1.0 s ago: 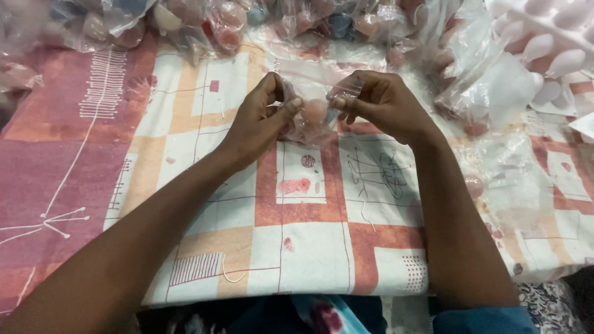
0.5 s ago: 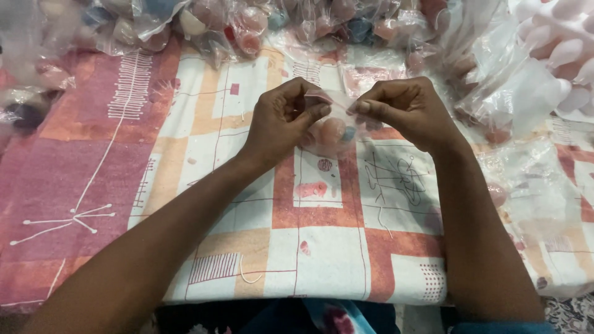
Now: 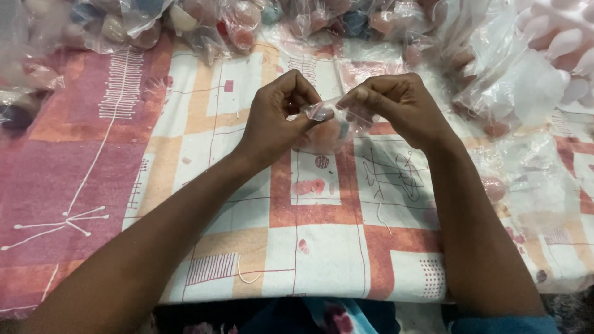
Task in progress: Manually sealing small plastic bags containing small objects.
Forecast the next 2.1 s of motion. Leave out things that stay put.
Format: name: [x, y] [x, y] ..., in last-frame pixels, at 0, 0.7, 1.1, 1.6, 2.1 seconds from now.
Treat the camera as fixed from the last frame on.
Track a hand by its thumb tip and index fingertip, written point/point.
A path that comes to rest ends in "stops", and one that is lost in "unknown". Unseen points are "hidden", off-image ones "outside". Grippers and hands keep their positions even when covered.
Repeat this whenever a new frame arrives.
small clear plastic bag with peach and blue objects: [327, 128] [326, 130] [325, 127] [329, 129] [343, 123]
left hand: [330, 112]/[316, 103] [329, 112]/[330, 82] [327, 108]/[328, 83] [327, 114]/[326, 103] [338, 121]/[333, 113]
right hand: [357, 101]/[346, 103] [357, 105]/[344, 110] [348, 112]/[346, 110] [353, 103]/[350, 112] [363, 76]/[363, 84]

